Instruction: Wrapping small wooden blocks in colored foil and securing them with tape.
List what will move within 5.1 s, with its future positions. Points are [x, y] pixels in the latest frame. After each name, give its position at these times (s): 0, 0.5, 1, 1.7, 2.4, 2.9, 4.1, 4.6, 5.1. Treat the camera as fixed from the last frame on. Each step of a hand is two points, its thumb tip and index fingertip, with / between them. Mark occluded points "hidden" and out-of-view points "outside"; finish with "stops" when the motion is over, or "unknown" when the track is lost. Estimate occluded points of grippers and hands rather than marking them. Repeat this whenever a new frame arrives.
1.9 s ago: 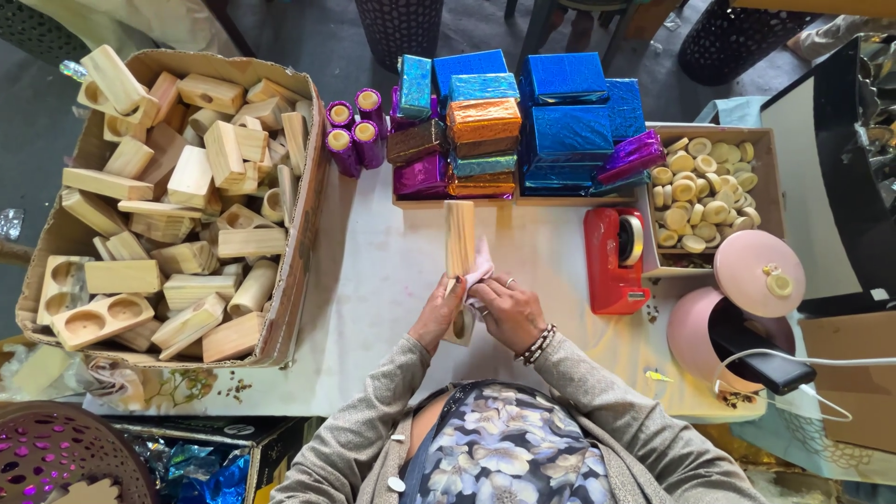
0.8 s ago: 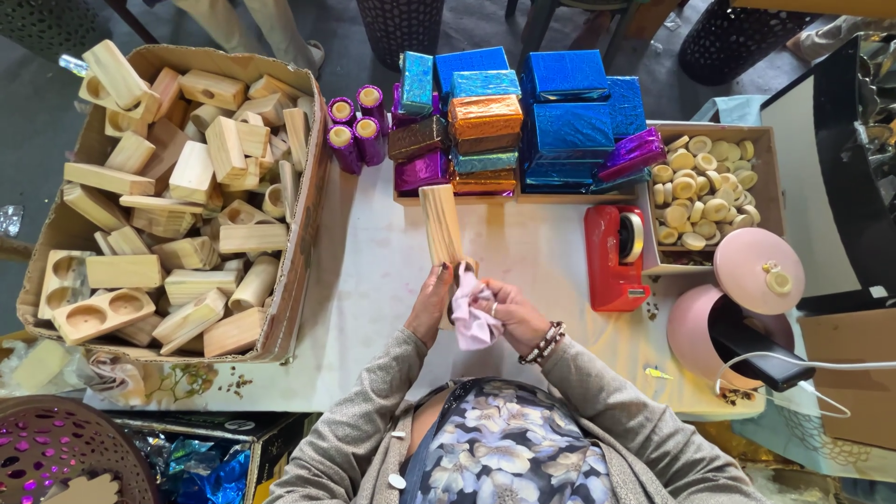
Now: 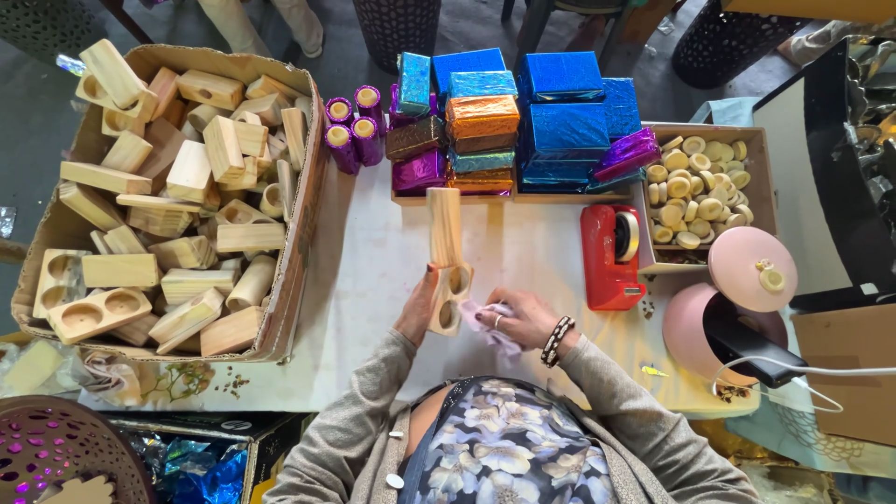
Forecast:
hinged wooden block with two round holes: [448, 263] [471, 285] [450, 292] [455, 326] [455, 317] [482, 315] [482, 315] [454, 272] [494, 293]
pale pink cloth: [491, 326] [520, 275] [463, 346] [440, 290] [462, 280] [503, 283] [478, 270] [487, 316] [514, 253]
left hand: [429, 266]/[460, 268] [451, 283]/[472, 281] [438, 265]/[452, 249] [453, 287]/[469, 283] [446, 269]/[460, 252] [478, 282]/[492, 279] [477, 281]/[490, 275] [441, 255]/[425, 253] [493, 294]/[478, 264]
right hand: [480, 311]/[484, 309] [510, 276]/[506, 234] [463, 337]/[463, 311] [456, 321]/[445, 291] [471, 305]/[474, 287] [506, 267]/[491, 278] [480, 282]/[474, 266] [504, 285]/[475, 290] [514, 259]/[511, 253]

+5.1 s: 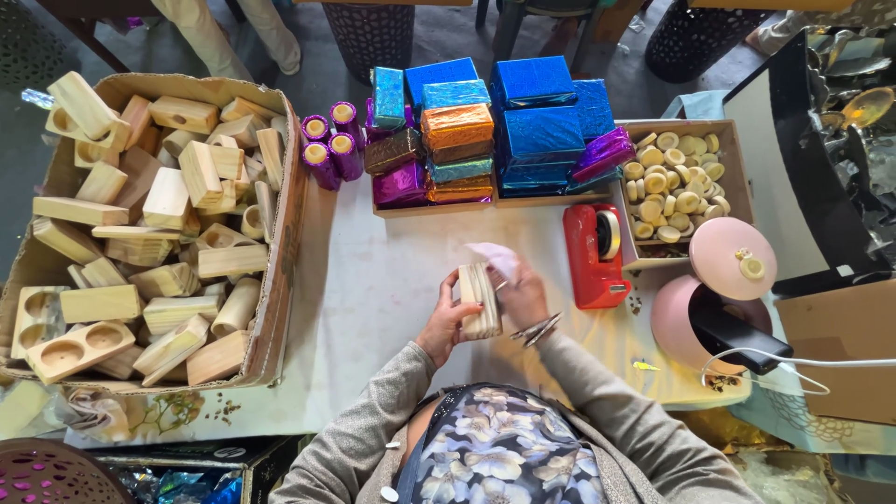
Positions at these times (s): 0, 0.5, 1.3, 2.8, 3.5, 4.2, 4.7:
hinged wooden block with two round holes: [479, 301] [470, 316] [480, 294] [462, 293] [446, 286] [461, 296] [451, 275]
pale pink cloth: [496, 260] [471, 263] [497, 263] [489, 275] [500, 299] [482, 279] [467, 288]
left hand: [477, 303]/[462, 273] [461, 288]/[471, 277] [467, 300]/[450, 269] [450, 282]/[457, 265] [416, 264]/[427, 246] [457, 289]/[463, 272] [439, 269]/[450, 253]
right hand: [495, 267]/[493, 260] [473, 270]/[473, 253] [503, 258]/[492, 256] [463, 296]/[497, 255] [483, 305]/[490, 304] [480, 300]/[472, 281] [472, 303]/[469, 281]

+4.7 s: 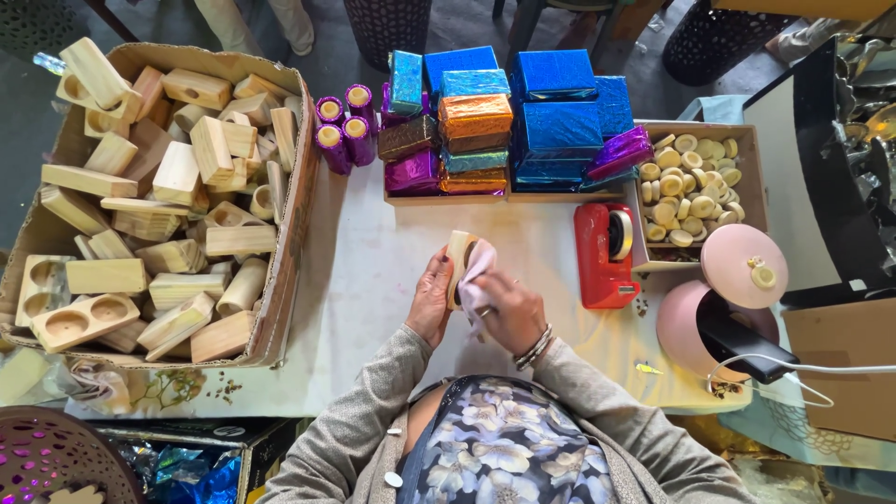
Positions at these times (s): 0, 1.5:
pale pink cloth: [476, 280] [480, 306]

